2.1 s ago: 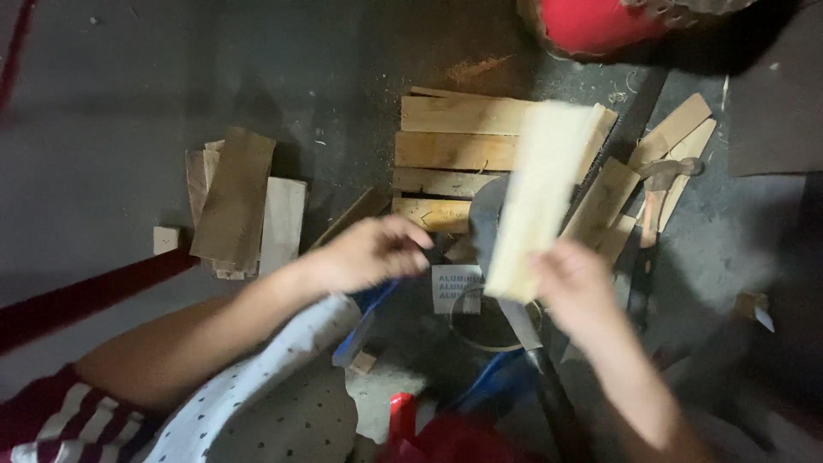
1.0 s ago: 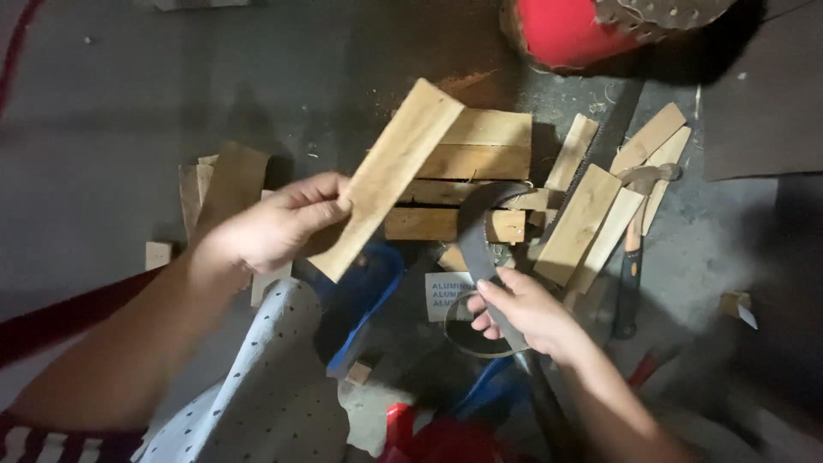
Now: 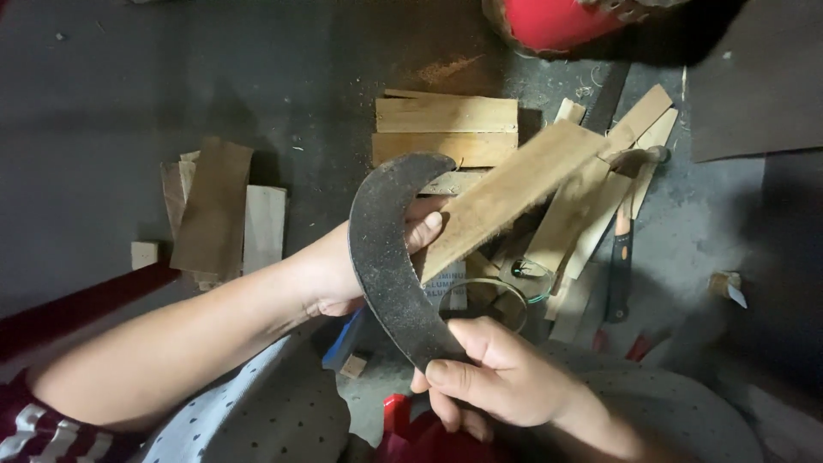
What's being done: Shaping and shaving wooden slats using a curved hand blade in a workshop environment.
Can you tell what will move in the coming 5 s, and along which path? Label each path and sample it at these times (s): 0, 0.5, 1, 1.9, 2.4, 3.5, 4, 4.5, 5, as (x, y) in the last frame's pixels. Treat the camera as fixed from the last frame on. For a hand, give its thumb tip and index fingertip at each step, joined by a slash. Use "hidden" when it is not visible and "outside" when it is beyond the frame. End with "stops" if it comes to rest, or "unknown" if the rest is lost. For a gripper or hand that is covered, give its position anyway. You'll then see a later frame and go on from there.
light wooden slat: (507, 197) (385, 187) (388, 206) (438, 176) (451, 217) (410, 223) (420, 213) (426, 216) (441, 208)
curved sickle blade with dark handle: (406, 309) (616, 233) (537, 259) (518, 253) (502, 249) (526, 238) (451, 275) (523, 244) (602, 211)
left hand: (442, 220)/(478, 205) (341, 202)/(366, 197) (372, 230)/(361, 189) (388, 198)/(410, 184) (387, 228)/(415, 222) (357, 236)/(383, 222) (364, 223)/(391, 214) (353, 229)/(388, 219) (368, 227)/(385, 237)
right hand: (428, 369)/(421, 384) (590, 241)/(579, 255) (521, 267)/(522, 272) (510, 287)/(497, 301) (489, 285)/(480, 300) (503, 282)/(497, 288) (461, 322)/(468, 328) (504, 284)/(501, 299) (592, 232)/(578, 176)

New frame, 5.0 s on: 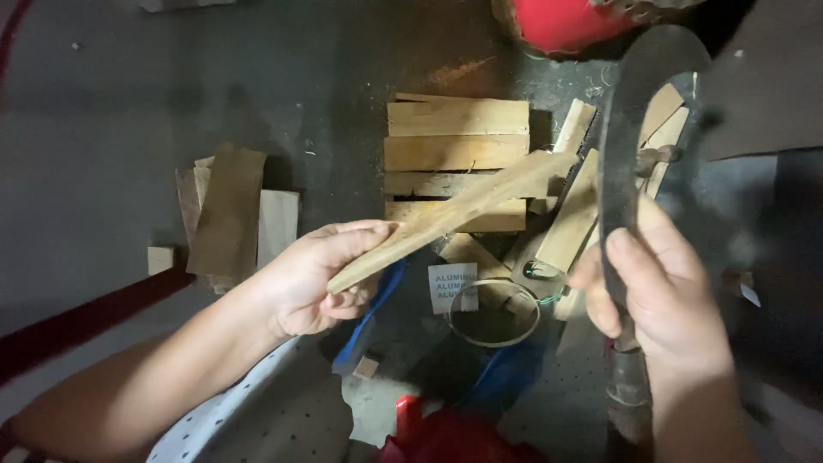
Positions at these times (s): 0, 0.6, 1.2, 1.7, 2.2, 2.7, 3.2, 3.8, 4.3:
light wooden slat: (457, 215) (495, 261) (520, 217) (468, 221) (471, 238) (494, 228) (465, 229) (457, 219) (502, 199)
curved sickle blade with dark handle: (620, 219) (596, 230) (409, 303) (644, 223) (530, 246) (412, 294) (539, 247) (701, 225) (410, 311)
left hand: (384, 235)/(402, 244) (430, 263)/(451, 283) (464, 263)/(498, 260) (408, 265)/(447, 263) (407, 274)/(449, 280) (426, 260)/(439, 278) (408, 261)/(420, 263) (403, 247)/(427, 258) (432, 243)/(445, 247)
right hand: (610, 239)/(594, 183) (592, 244)/(587, 175) (433, 353)/(435, 371) (624, 230)/(609, 273) (522, 284)/(521, 305) (438, 343)/(452, 360) (533, 286)/(539, 311) (686, 239)/(661, 268) (434, 368)/(464, 386)

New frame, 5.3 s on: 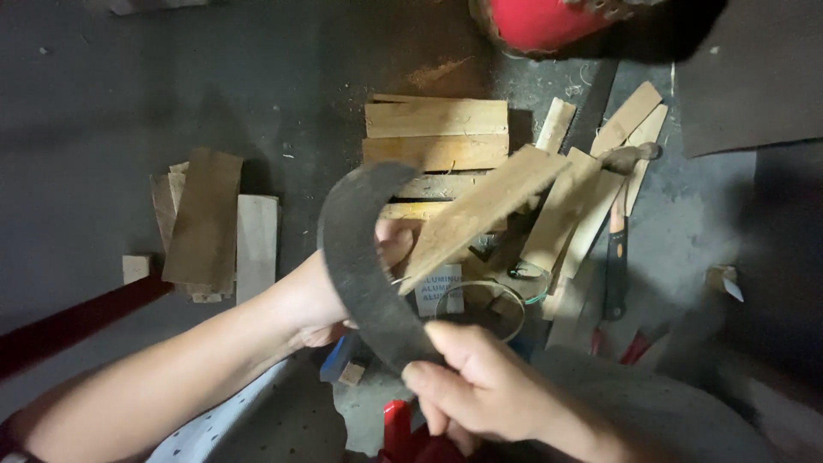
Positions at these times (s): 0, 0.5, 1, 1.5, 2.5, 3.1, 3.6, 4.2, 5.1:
light wooden slat: (478, 215) (437, 233) (428, 262) (423, 245) (419, 260) (423, 287) (424, 289) (412, 303) (441, 270)
curved sickle blade with dark handle: (381, 315) (511, 255) (468, 283) (466, 279) (521, 252) (491, 269) (485, 267) (567, 236) (488, 262)
left hand: (408, 236)/(427, 232) (377, 247)/(391, 250) (371, 267)/(401, 268) (372, 249)/(405, 250) (344, 230)/(393, 284) (355, 313)/(375, 337) (350, 315)/(365, 338) (334, 337)/(386, 334) (365, 338)/(414, 276)
right hand: (408, 369)/(434, 387) (514, 296)/(509, 303) (499, 313)/(510, 331) (468, 341)/(513, 227) (514, 286)/(538, 191) (479, 319)/(544, 208) (484, 323)/(548, 205) (548, 284)/(562, 207) (485, 310)/(530, 205)

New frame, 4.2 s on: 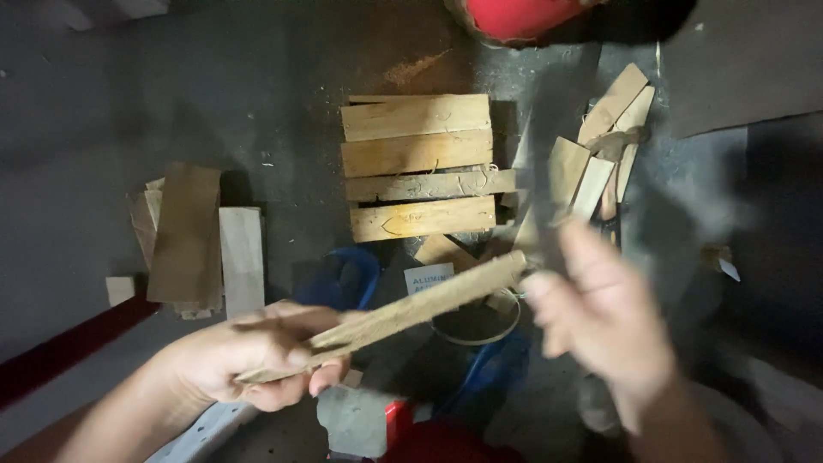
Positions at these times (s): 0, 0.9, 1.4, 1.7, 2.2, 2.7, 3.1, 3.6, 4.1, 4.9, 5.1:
light wooden slat: (392, 318) (419, 282) (423, 277) (424, 278) (419, 281) (412, 266) (413, 266) (415, 276) (416, 268) (410, 279) (408, 292)
curved sickle blade with dark handle: (547, 238) (466, 271) (459, 265) (509, 249) (502, 250) (538, 242) (472, 266) (423, 288) (446, 275) (440, 279) (461, 265)
left hand: (311, 361)/(368, 350) (344, 358)/(392, 290) (361, 368)/(391, 276) (358, 376)/(383, 278) (356, 375)/(379, 280) (336, 361)/(370, 276) (343, 354)/(376, 268) (352, 372)/(377, 275) (351, 367)/(371, 263) (351, 374)/(375, 271) (352, 383)/(377, 283)
right hand: (529, 289)/(541, 208) (465, 322)/(507, 208) (459, 323)/(508, 205) (488, 302)/(494, 220) (483, 303)/(491, 233) (523, 284)/(505, 219) (469, 337)/(534, 202) (441, 354)/(535, 223) (457, 348)/(540, 208) (448, 345)/(526, 208) (468, 330)/(516, 207)

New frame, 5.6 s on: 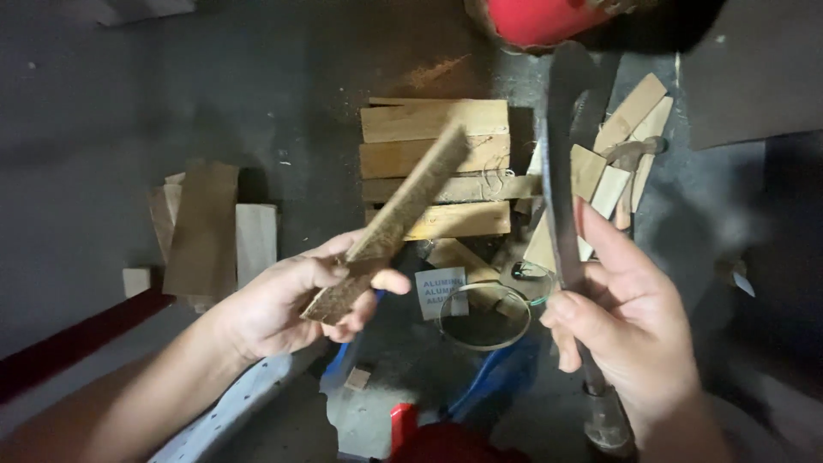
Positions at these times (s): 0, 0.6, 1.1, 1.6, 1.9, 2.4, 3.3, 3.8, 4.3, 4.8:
light wooden slat: (392, 224) (419, 192) (487, 209) (472, 226) (485, 212) (474, 237) (409, 213) (477, 185) (457, 233) (421, 273)
curved sickle blade with dark handle: (566, 257) (527, 265) (389, 320) (523, 251) (388, 323) (424, 306) (454, 285) (381, 321) (505, 255) (609, 223)
left hand: (344, 284)/(392, 239) (380, 225)/(407, 232) (435, 227)/(455, 224) (416, 239)/(429, 272) (421, 234)/(431, 251) (401, 258)/(396, 299) (376, 220)/(413, 212) (407, 241)/(419, 220) (399, 247)/(422, 270) (350, 277)/(387, 279)
right hand: (553, 302)/(571, 200) (512, 327)/(484, 264) (421, 373)/(402, 401) (528, 295)/(498, 326) (421, 376)/(413, 404) (447, 347)/(437, 377) (463, 341)/(455, 373) (413, 381)/(409, 411) (501, 303)/(489, 333) (585, 244)/(569, 275)

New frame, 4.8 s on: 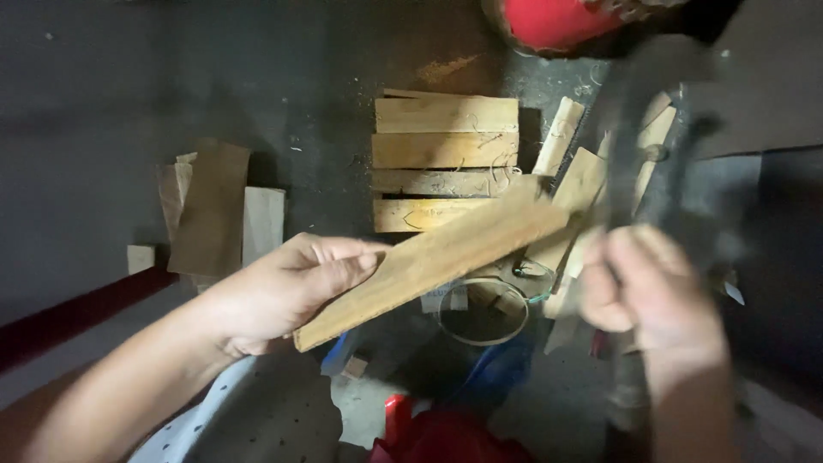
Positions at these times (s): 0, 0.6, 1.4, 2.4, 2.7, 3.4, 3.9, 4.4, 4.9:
light wooden slat: (437, 257) (391, 161) (391, 161) (397, 163) (392, 162) (432, 182) (493, 218) (474, 225) (448, 249)
curved sickle blade with dark handle: (620, 219) (471, 267) (486, 244) (487, 245) (488, 246) (520, 241) (408, 291) (454, 273) (607, 216)
left hand: (369, 257)/(402, 263) (344, 192)/(371, 203) (305, 177)/(398, 216) (318, 214)/(405, 223) (326, 217)/(406, 217) (385, 203)/(431, 226) (416, 243)/(467, 269) (402, 235)/(435, 274) (380, 245)/(425, 281)
right hand: (595, 238)/(578, 267) (464, 273)/(462, 293) (484, 254)/(475, 269) (481, 258)/(477, 272) (482, 257)/(478, 271) (517, 270)/(496, 287) (433, 343)/(437, 361) (467, 327)/(472, 341) (586, 240)/(568, 257)

